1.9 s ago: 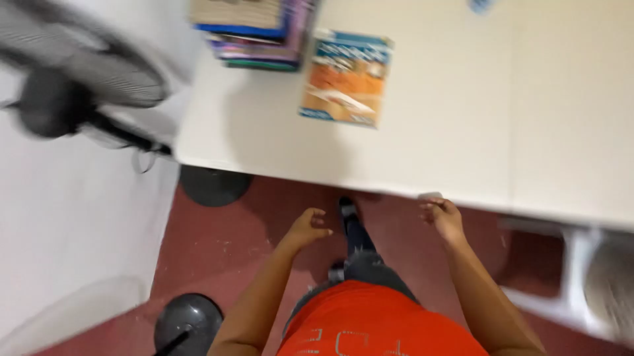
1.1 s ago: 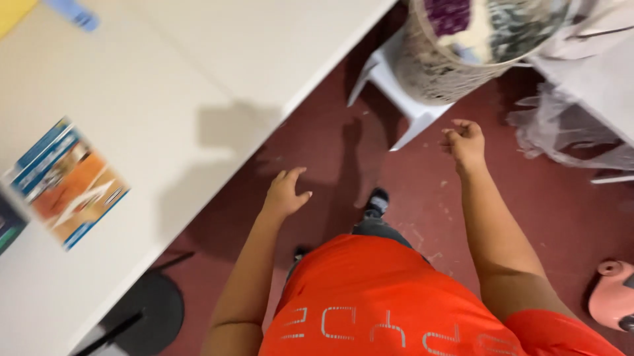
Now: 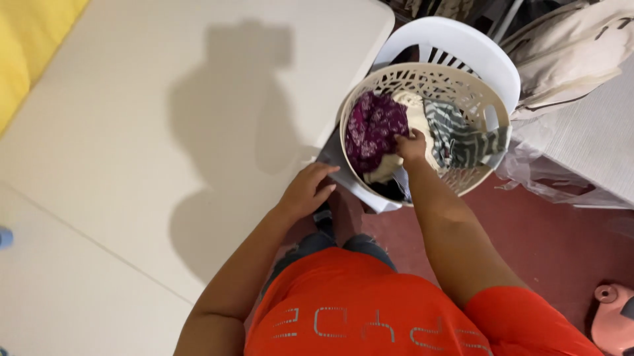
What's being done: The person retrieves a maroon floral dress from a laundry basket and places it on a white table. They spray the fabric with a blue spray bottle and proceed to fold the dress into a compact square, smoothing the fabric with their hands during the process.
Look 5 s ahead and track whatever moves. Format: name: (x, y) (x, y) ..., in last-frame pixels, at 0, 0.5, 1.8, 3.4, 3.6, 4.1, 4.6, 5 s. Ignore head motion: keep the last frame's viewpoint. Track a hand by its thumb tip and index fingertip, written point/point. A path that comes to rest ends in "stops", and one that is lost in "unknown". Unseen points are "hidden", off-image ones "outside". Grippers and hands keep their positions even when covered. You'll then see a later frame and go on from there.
maroon floral dress: (374, 129) (359, 135) (374, 179) (9, 321) (82, 313) (149, 276) (131, 301) (167, 317)
left hand: (332, 186)/(337, 168) (335, 158)/(346, 140) (257, 126)/(245, 132) outside outside (172, 335)/(152, 348) outside outside
right hand: (397, 135)/(415, 131) (403, 109)/(407, 112) outside (114, 180)/(55, 168) (203, 114)/(186, 115) (272, 160)/(256, 144) (275, 162)/(272, 156) (326, 189)/(320, 184)

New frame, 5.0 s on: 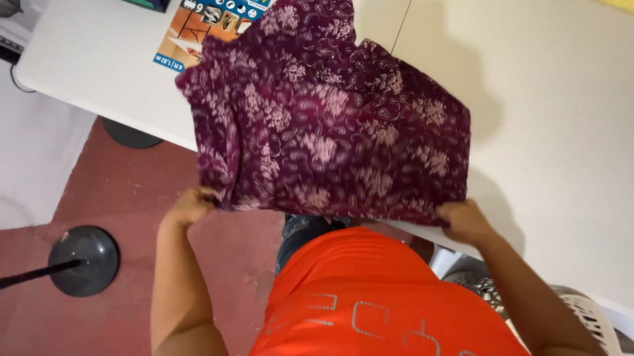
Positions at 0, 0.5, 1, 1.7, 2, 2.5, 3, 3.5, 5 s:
maroon floral dress: (327, 133) (328, 138) (341, 148) (355, 157) (362, 158) (384, 126) (372, 110) (374, 106) (353, 79)
left hand: (209, 210)/(220, 205) (212, 159)/(206, 147) (286, 55)/(290, 26) (291, 38)/(280, 13) (304, 32)/(294, 9) outside (315, 30)/outside (271, 77)/(280, 46) (243, 166)/(237, 165)
right hand: (443, 229)/(444, 221) (441, 134)/(442, 129) (401, 92)/(407, 82) (487, 94)/(491, 77) (443, 109)/(440, 98) (560, 16)/(576, 19) (489, 52)/(500, 39) (518, 34)/(504, 30) (473, 195)/(468, 189)

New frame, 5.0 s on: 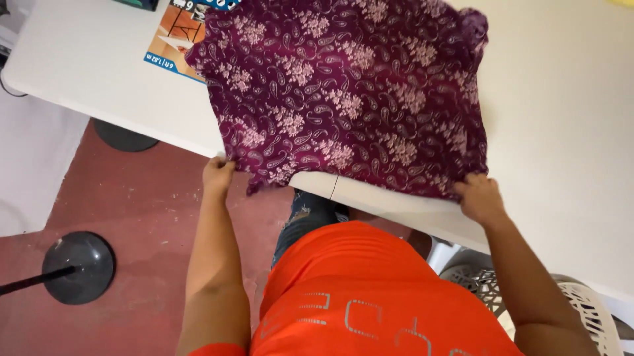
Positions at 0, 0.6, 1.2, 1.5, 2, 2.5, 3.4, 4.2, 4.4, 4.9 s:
maroon floral dress: (347, 84) (356, 102) (359, 100) (359, 100) (359, 100) (359, 100) (348, 87) (357, 105) (360, 112) (356, 129)
blue spray bottle: outside outside outside outside (443, 117) (402, 84) (354, 163) (479, 218) (468, 238) (358, 201)
left hand: (237, 167)/(231, 166) (235, 105)/(236, 87) (247, 103)/(231, 75) (248, 104)/(230, 75) (247, 111)/(223, 79) (243, 136)/(208, 113) (275, 177)/(268, 158) (276, 183)/(276, 175) (278, 184)/(275, 174) (239, 227)/(234, 212)
right hand: (464, 197)/(460, 192) (423, 53)/(432, 43) outside outside (435, 66)/(439, 77) (395, 34)/(405, 43) (332, 132)/(333, 139) (484, 181)/(482, 183) (466, 199)/(465, 204) (348, 170)/(354, 161)

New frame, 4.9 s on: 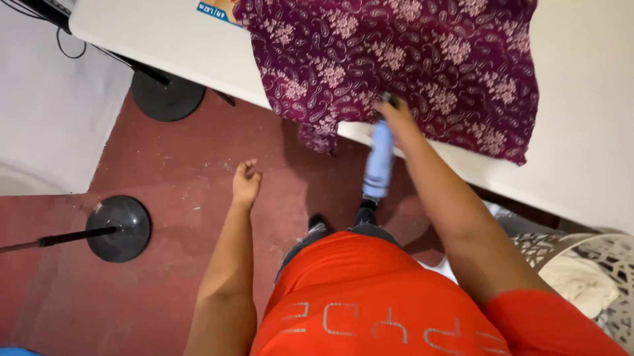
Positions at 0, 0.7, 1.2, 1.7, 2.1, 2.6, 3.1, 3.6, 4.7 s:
maroon floral dress: (391, 61) (391, 61) (391, 61) (372, 36) (384, 17) outside outside outside (361, 44)
blue spray bottle: (381, 150) (346, 163) (458, 160) (469, 92) (385, 32) (385, 2) outside outside hidden
left hand: (259, 176)/(255, 161) (255, 180)/(252, 167) (281, 128)/(279, 113) (288, 110)/(279, 102) (287, 114)/(276, 101) (292, 107)/(280, 93) (291, 105)/(278, 94) (291, 104)/(279, 93) (272, 125)/(261, 124)
right hand: (373, 109)/(380, 104) (343, 124)/(349, 120) (477, 113)/(480, 121) (465, 44)/(468, 52) outside outside outside outside (466, 163)/(469, 148)

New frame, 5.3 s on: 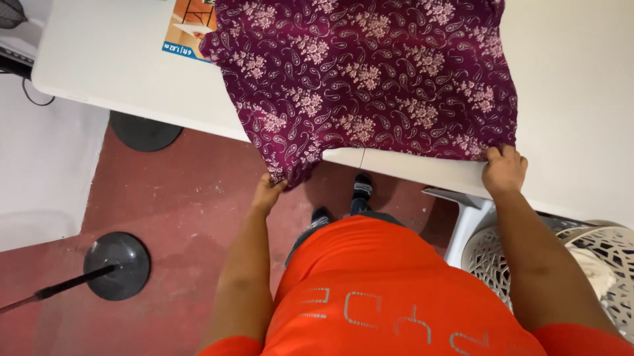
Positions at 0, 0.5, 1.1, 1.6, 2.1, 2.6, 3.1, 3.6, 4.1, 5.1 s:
maroon floral dress: (365, 69) (368, 72) (366, 62) (368, 62) (365, 60) (367, 58) (363, 55) (370, 59) (372, 65) (372, 72)
left hand: (284, 184)/(281, 177) (266, 195)/(264, 192) (271, 57)/(268, 47) (275, 65)/(265, 46) (304, 101)/(281, 71) (303, 103)/(279, 70) (345, 124)/(345, 111) (360, 126)/(363, 123) (358, 129)/(361, 125) (270, 141)/(261, 137)
right hand: (491, 164)/(488, 154) (512, 161)/(508, 155) (507, 110)/(506, 107) (515, 113)/(522, 105) (326, 107)/(335, 77) (456, 139)/(473, 112) (491, 147)/(501, 149) (499, 146)/(505, 148) (548, 141)/(553, 137) (362, 141)/(363, 133)

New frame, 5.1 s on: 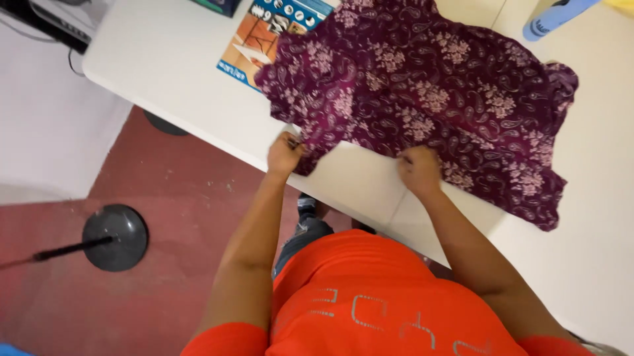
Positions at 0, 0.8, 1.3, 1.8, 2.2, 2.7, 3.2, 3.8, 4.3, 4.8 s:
maroon floral dress: (421, 99) (411, 75) (411, 82) (401, 57) (406, 57) (407, 71) (395, 66) stops
blue spray bottle: (563, 13) (563, 13) (563, 13) (563, 13) (563, 13) (563, 13) (563, 13) outside (435, 162) (465, 190)
left hand: (305, 148)/(297, 143) (338, 61)/(332, 22) (337, 72)/(335, 60) (324, 70)/(322, 60) (327, 90)/(330, 84) (333, 98)/(333, 104) (337, 115)/(337, 104) (309, 131)/(308, 118) (311, 109)/(301, 82) (292, 116)/(281, 86)
right hand: (398, 166)/(401, 158) (373, 5)/outside unknown

